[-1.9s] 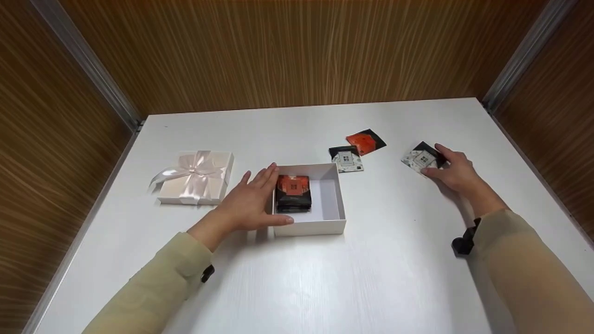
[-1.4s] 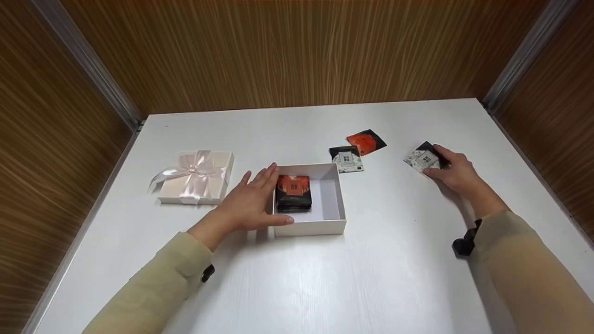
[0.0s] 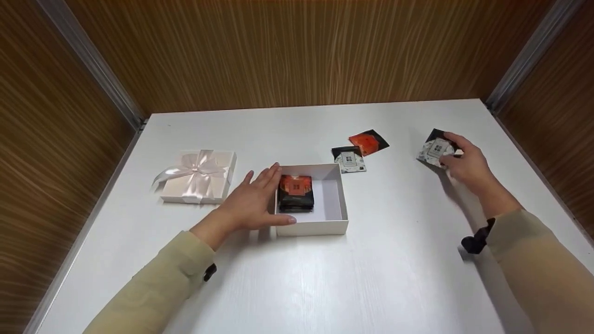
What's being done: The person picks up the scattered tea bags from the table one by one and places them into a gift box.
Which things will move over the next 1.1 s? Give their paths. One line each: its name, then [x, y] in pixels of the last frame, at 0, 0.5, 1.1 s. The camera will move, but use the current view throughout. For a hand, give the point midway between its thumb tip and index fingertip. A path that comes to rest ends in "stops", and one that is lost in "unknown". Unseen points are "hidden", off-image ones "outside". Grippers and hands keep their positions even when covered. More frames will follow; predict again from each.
white and black tea bag: [437, 149] [418, 136] [382, 134]
right hand: [448, 142] [430, 130] [394, 131]

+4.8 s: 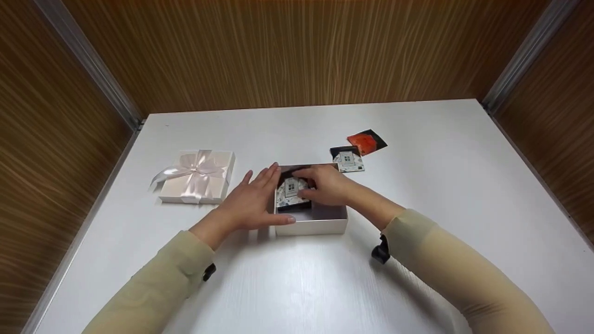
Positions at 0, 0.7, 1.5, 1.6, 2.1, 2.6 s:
right hand: [302, 182] [316, 161] [378, 129] [380, 132] [378, 141] [375, 144]

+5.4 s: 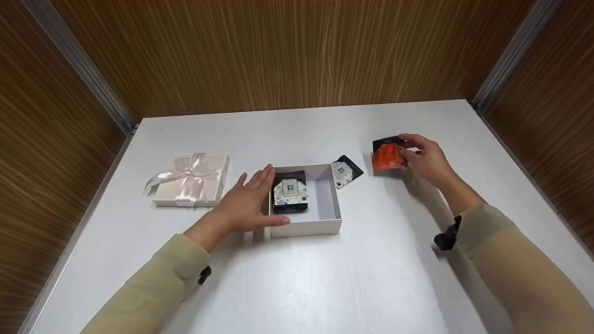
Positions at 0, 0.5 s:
orange and black tea bag: [389, 154] [375, 142]
right hand: [404, 141] [393, 135]

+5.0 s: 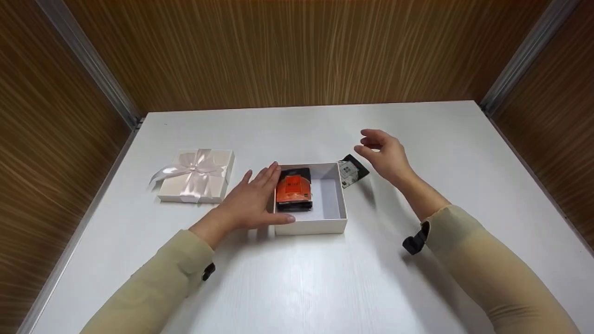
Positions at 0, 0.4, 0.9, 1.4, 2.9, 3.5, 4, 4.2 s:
white and black tea bag: [352, 171] [352, 171] [352, 171] [354, 170] [357, 168] [361, 162] [368, 142] [352, 145]
right hand: [363, 138] [367, 154] [362, 162] [359, 163] [368, 158] [375, 148] [380, 123] [364, 132]

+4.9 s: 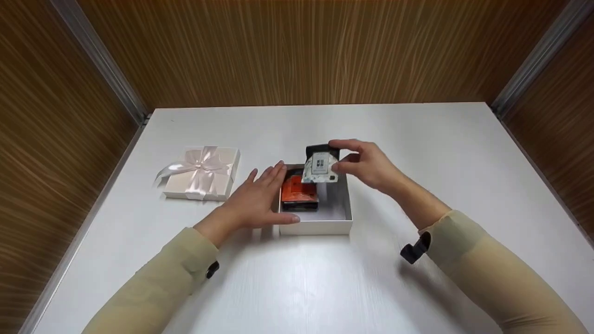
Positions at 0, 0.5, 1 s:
white and black tea bag: [321, 164] [307, 180] [301, 183]
right hand: [336, 154] [320, 169] [314, 173]

